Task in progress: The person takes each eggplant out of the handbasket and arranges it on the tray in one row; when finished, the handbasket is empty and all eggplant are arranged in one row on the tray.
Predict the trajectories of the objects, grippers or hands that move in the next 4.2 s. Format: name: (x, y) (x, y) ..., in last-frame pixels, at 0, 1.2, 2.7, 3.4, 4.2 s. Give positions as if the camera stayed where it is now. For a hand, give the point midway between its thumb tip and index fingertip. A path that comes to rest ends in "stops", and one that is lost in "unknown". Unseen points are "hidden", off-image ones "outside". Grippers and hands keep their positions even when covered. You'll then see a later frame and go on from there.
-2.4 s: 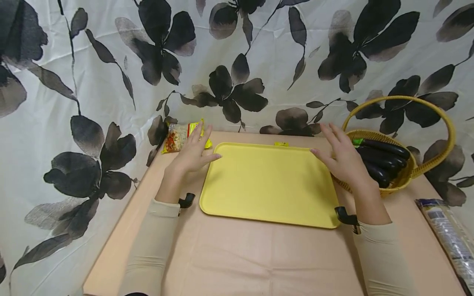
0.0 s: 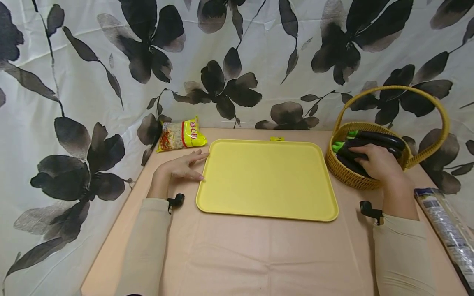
small dark eggplant with green stem: (355, 154) (331, 145) (251, 156) (234, 167) (223, 168)
right hand: (353, 154) (329, 138) (248, 151) (229, 161) (218, 162)

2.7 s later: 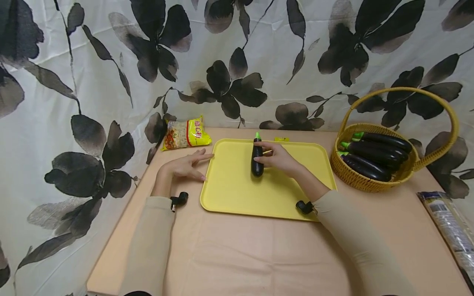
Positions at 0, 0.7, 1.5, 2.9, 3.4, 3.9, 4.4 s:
small dark eggplant with green stem: (257, 157) (239, 167) (228, 168) (214, 167) stops
right hand: (253, 151) (234, 161) (222, 161) (242, 146) (273, 140) (296, 136) (324, 133)

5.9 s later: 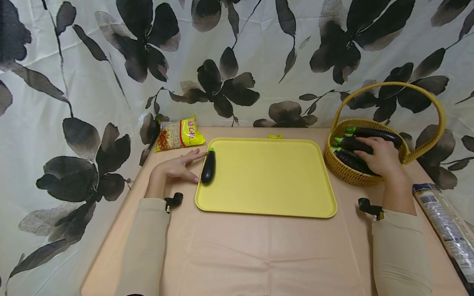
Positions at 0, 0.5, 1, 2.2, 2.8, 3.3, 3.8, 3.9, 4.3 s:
dark eggplant with green stem: (359, 146) (360, 144) (359, 143) (350, 136) (326, 143) (295, 146) (271, 154) (266, 156) (251, 159)
right hand: (358, 143) (360, 148) (360, 142) (346, 134) (322, 139) (292, 142) (266, 149) (261, 151) (245, 154)

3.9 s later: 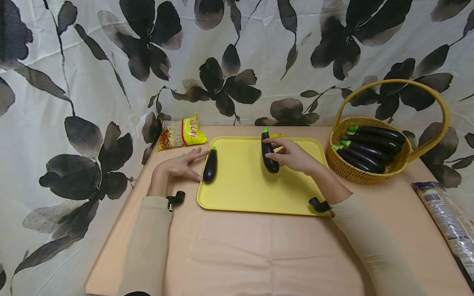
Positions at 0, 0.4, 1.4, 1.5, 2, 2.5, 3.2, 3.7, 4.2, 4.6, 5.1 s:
dark eggplant with green stem: (269, 154) (254, 157) (234, 165) (234, 165) (229, 167) stops
right hand: (263, 149) (247, 153) (228, 160) (226, 161) (222, 161) (221, 158) (238, 146) (264, 144) (300, 127) (324, 120) (348, 115)

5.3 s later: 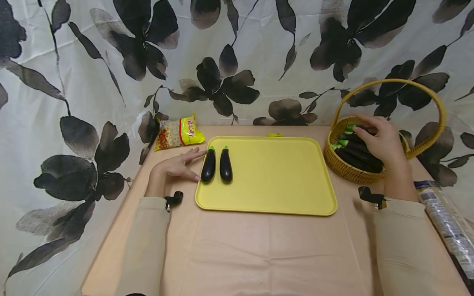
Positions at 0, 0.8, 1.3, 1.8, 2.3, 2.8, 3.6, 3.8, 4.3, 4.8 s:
long purple eggplant with pale stem: (360, 138) (360, 138) (367, 140) (365, 142) (367, 139) (361, 144) (350, 147) (341, 146) (314, 153) (303, 157)
right hand: (357, 120) (363, 133) (365, 139) (367, 140) (367, 135) (361, 136) (347, 136) (338, 136) (313, 145) (295, 149)

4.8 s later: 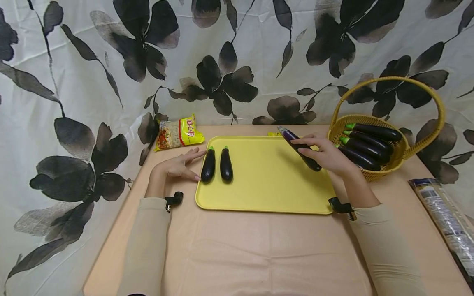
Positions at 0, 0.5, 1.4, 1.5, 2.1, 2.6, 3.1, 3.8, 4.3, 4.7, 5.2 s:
long purple eggplant with pale stem: (302, 150) (281, 153) (255, 161) (253, 161) (244, 164) (241, 165) (237, 167) stops
right hand: (295, 146) (274, 150) (247, 160) (245, 160) (235, 163) (233, 163) (233, 161) (250, 142) (278, 134) (302, 128) (332, 124)

